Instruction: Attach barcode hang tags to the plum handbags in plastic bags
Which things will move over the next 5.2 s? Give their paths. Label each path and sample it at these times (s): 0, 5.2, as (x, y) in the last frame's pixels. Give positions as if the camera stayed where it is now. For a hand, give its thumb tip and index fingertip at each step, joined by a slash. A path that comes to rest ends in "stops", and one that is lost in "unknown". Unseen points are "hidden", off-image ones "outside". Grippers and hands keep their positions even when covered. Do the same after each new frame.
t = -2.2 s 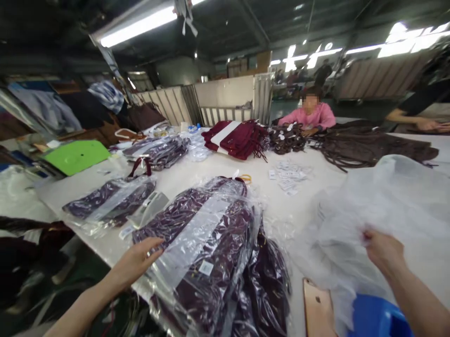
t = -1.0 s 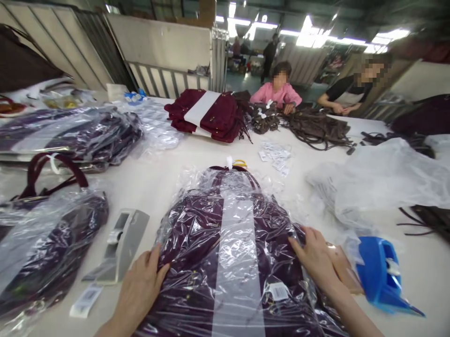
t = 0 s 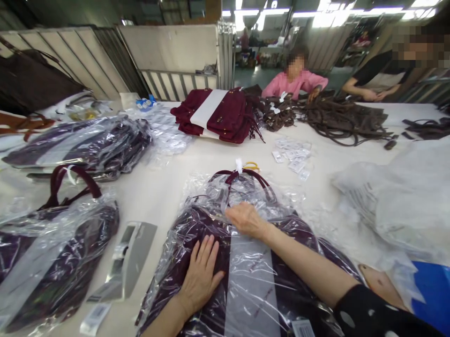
plum handbag in clear plastic bag: (243, 271) (240, 222)
left hand: (219, 267)/(220, 243) (219, 218)/(216, 200)
right hand: (229, 217)/(230, 219) (317, 146)/(319, 149)

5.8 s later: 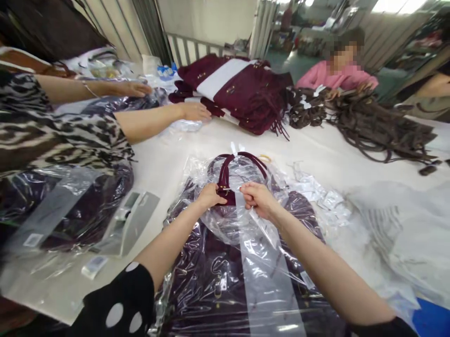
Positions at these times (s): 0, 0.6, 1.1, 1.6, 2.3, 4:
plum handbag in clear plastic bag: (243, 262) (234, 257) (226, 252) (219, 257) (226, 256) (222, 248)
white barcode hang tag: (240, 201) (241, 207) (242, 212) (234, 221) (231, 232) (228, 229)

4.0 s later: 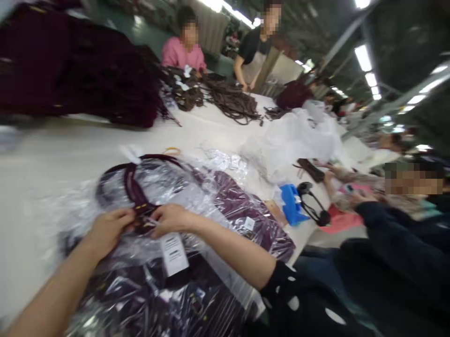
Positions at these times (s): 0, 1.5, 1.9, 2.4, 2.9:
plum handbag in clear plastic bag: (179, 276) (200, 282) stops
white barcode hang tag: (174, 254) (155, 239) (149, 236) (130, 246) (113, 252)
left hand: (146, 211)/(141, 219) (114, 262)/(120, 246) (129, 281)/(142, 249) (144, 264)/(146, 238) (104, 258)/(115, 257)
right hand: (154, 238)/(156, 229) (154, 242)/(146, 239) (148, 239)/(145, 237) (124, 239)/(131, 238) (151, 229)/(151, 222)

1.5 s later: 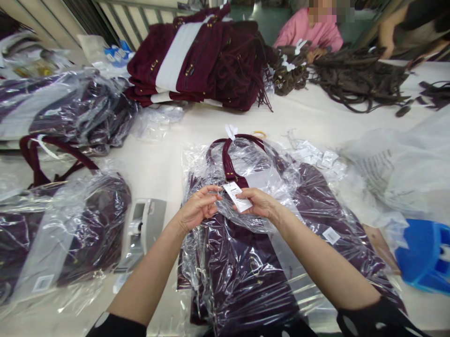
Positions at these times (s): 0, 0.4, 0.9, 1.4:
white barcode hang tag: (238, 197) (235, 193) (225, 192) (216, 191)
left hand: (218, 197)/(219, 189) (224, 212)/(231, 198) (233, 207)/(234, 192) (214, 191)/(216, 195)
right hand: (237, 198)/(232, 194) (234, 194)/(232, 192) (224, 186)/(225, 188) (238, 188)/(237, 183)

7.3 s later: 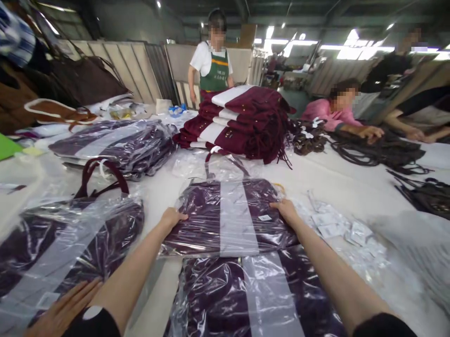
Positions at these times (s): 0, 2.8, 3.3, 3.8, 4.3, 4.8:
plum handbag in clear plastic bag: (257, 298) (257, 298) (305, 275) outside outside outside

